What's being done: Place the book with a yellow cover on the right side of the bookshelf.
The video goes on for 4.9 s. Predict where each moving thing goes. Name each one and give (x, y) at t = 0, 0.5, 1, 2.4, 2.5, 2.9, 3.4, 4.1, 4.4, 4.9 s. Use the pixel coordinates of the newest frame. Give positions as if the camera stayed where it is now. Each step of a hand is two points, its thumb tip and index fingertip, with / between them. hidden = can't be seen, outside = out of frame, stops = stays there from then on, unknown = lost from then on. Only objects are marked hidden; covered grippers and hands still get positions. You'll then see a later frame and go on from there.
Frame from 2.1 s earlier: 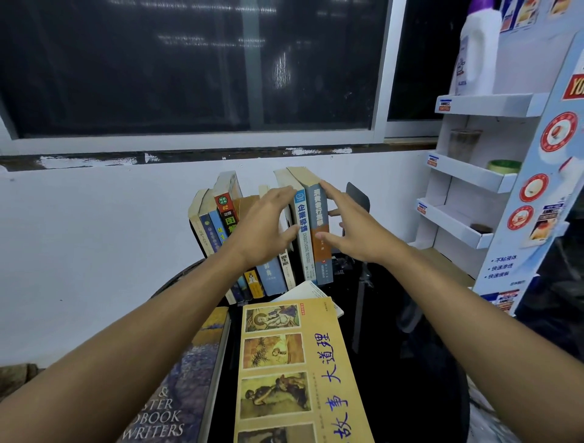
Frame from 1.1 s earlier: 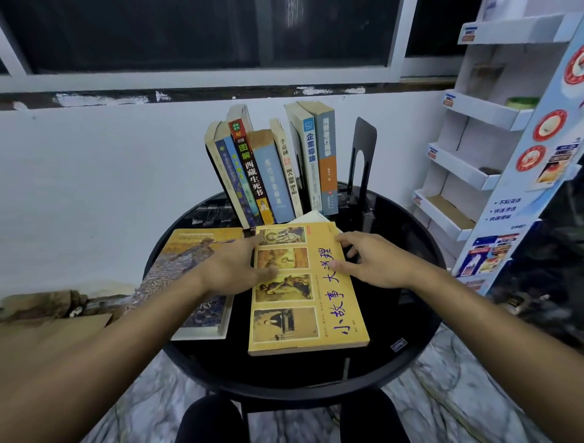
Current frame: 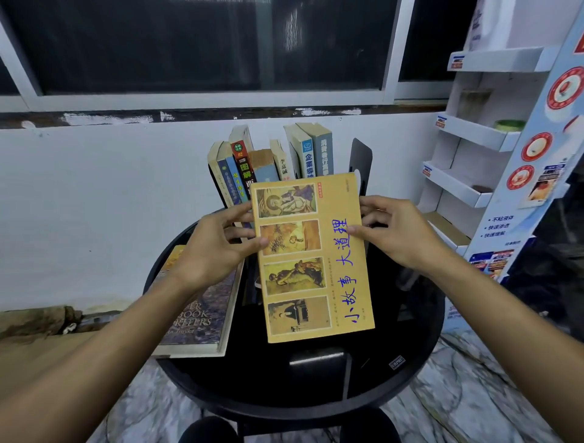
yellow paperback book: (312, 258) (319, 239) (316, 240) (381, 230) (382, 221) (371, 188) (350, 165) (339, 172) stops
left hand: (267, 241)/(257, 199) (278, 235)/(276, 199) (288, 249)/(295, 222) (331, 182)/(328, 146) (329, 167)/(325, 127) (326, 151)/(325, 125) (324, 151)/(322, 139) stops
right hand: (348, 229)/(349, 205) (359, 219)/(361, 193) (340, 217)/(366, 189) (398, 170)/(407, 173) (398, 161)/(405, 162) (381, 132)/(393, 136) (355, 120)/(363, 123) (340, 139)/(349, 137) (339, 137)/(345, 133) (339, 151)/(336, 126)

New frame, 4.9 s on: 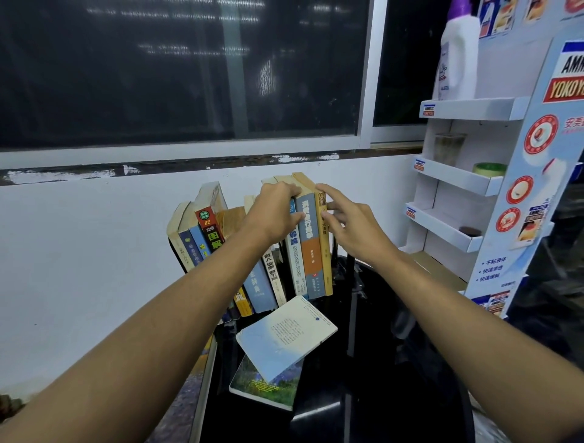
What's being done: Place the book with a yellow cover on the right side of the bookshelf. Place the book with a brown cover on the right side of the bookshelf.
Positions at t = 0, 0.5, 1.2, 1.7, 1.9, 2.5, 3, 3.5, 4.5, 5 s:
yellow paperback book: (324, 237) (321, 238) (285, 270) stops
brown hardcover handbook: (190, 406) (190, 406) (190, 406) (190, 406) (151, 419) (157, 421) (161, 421) (161, 417) (132, 357) (116, 365)
left hand: (307, 209)/(303, 195) (305, 211)/(301, 199) (261, 242)/(259, 208) (127, 375)/(126, 343) (112, 413)/(103, 396) outside (103, 411)/outside (104, 406)/outside (41, 414)/(2, 339) (45, 429)/(36, 358)
right hand: (323, 212)/(318, 184) (320, 211)/(314, 183) (274, 246)/(273, 222) (194, 367)/(211, 346) (174, 408)/(202, 381) (169, 407)/(182, 376) (162, 384)/(208, 380) (161, 379)/(197, 377) (155, 337)/(166, 302) (62, 400)/(126, 317)

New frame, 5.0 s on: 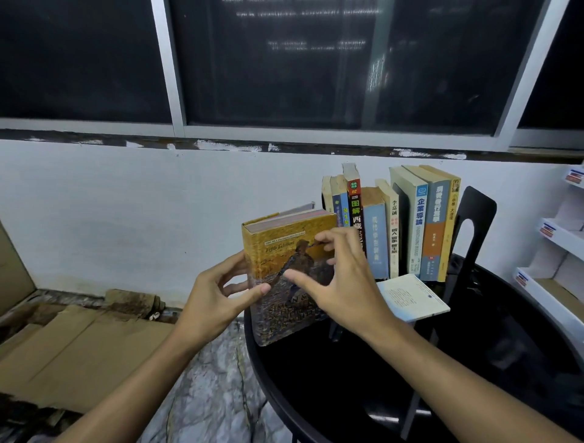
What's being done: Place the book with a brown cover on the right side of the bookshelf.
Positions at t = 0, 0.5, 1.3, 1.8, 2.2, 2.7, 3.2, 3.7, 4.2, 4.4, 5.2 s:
brown hardcover handbook: (287, 274) (291, 284) (327, 292) (375, 296) (499, 311) (555, 286) (541, 258) (518, 239) (496, 225) (486, 219) (476, 226)
left hand: (266, 290)/(259, 250) (279, 308)/(276, 268) (336, 317)/(316, 264) (334, 289)/(328, 256) (393, 246)/(389, 210) (464, 203)/(466, 161) (459, 200)/(463, 173) (453, 192)/(460, 177) (456, 193)/(455, 182) (457, 192)/(456, 175) (460, 187)/(458, 172)
right hand: (288, 271)/(315, 238) (269, 285)/(310, 221) (311, 255)/(346, 256) (374, 241)/(393, 251) (487, 246)/(531, 270) (545, 235)/(580, 253) (533, 212)/(565, 229) (512, 196)/(538, 209) (487, 188)/(510, 197) (481, 188)/(500, 194) (465, 200)/(484, 200)

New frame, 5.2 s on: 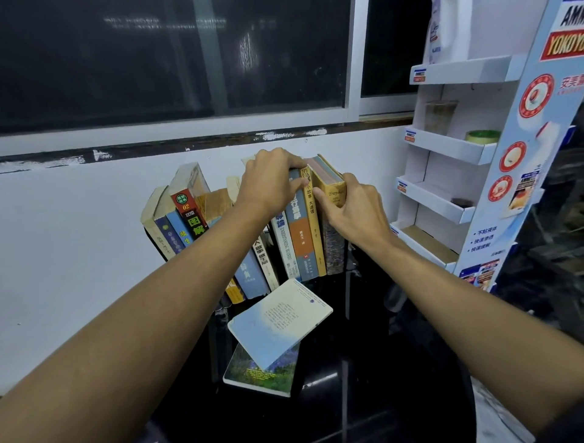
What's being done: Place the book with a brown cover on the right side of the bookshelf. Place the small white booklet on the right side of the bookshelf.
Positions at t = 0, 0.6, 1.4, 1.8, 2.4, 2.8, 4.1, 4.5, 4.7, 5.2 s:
small white and blue booklet: (279, 322) (279, 322) (279, 322) (279, 322) (283, 323) (281, 326) (282, 270) (273, 255) (267, 251) (262, 252)
left hand: (309, 174)/(305, 156) (311, 173)/(309, 161) (311, 194)/(315, 171) (276, 287)/(277, 257) (259, 327)/(261, 313) (265, 337)/(256, 312) (244, 218)/(239, 191) (240, 216)/(233, 191) stops
right hand: (318, 187)/(338, 181) (329, 193)/(317, 172) (329, 208)/(322, 175) (319, 279)/(327, 269) (312, 316)/(324, 306) (307, 302)/(319, 277) (287, 227)/(285, 209) (273, 215)/(270, 197) (263, 212)/(262, 196) (259, 233)/(255, 217)

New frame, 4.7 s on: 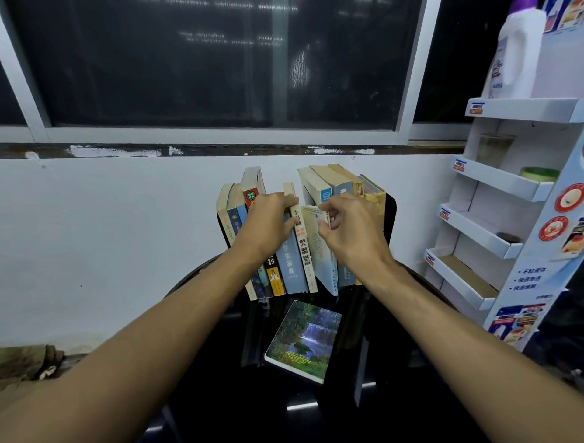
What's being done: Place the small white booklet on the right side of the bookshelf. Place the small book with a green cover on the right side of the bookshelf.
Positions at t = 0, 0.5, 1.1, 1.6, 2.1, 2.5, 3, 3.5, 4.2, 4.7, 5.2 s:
small white and blue booklet: (319, 249) (312, 250) (313, 262) (317, 254) (309, 244) (306, 251) (307, 254) (309, 257) (321, 258) stops
small green waterfall book: (304, 341) (304, 341) (304, 341) (304, 341) (304, 341) (304, 341) (304, 341) (304, 341) (304, 341) (310, 345) (318, 345)
left hand: (295, 218)/(293, 197) (295, 218)/(294, 196) (293, 219)/(291, 195) (293, 218)/(291, 197) (293, 219)/(293, 197) (293, 218)/(292, 195) (293, 217)/(292, 195) (293, 218)/(292, 195) (297, 256)/(296, 228) (299, 325)/(280, 326) (298, 337)/(288, 328)
right hand: (320, 216)/(321, 202) (313, 234)/(311, 219) (327, 252)/(324, 235) (325, 232)/(323, 216) (316, 220)/(315, 210) (310, 241)/(311, 228) (315, 253)/(311, 228) (313, 256)/(305, 227) (331, 265)/(333, 248) (342, 328)/(348, 321) (331, 329)/(338, 311)

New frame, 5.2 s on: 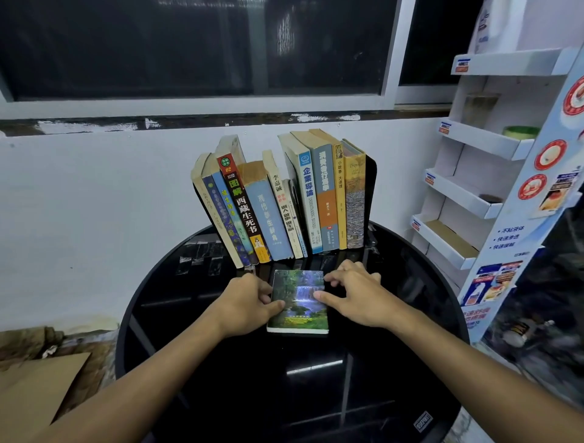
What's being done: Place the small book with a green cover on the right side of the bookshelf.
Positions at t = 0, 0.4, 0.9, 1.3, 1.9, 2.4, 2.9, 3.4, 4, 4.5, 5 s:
small green waterfall book: (298, 301) (303, 301) (302, 295) (303, 275) (312, 263) (313, 239) (310, 223) (300, 217) (302, 220) (301, 214) (297, 215)
left hand: (283, 298)/(273, 292) (286, 289)/(272, 276) (288, 286)/(281, 276) (295, 269)/(288, 244) (288, 222)/(283, 183) (283, 193)/(278, 164) (281, 193)/(273, 175) (281, 193)/(274, 176) (281, 193)/(273, 174) (281, 193)/(273, 173) (279, 194)/(272, 169)
right hand: (314, 289)/(322, 273) (314, 283)/(323, 268) (309, 280)/(320, 259) (316, 249)/(330, 247) (314, 236)/(326, 228) (313, 213)/(325, 208) (310, 198)/(320, 194) (295, 196)/(302, 192) (301, 198)/(309, 193) (300, 192)/(306, 185) (292, 205)/(298, 199)

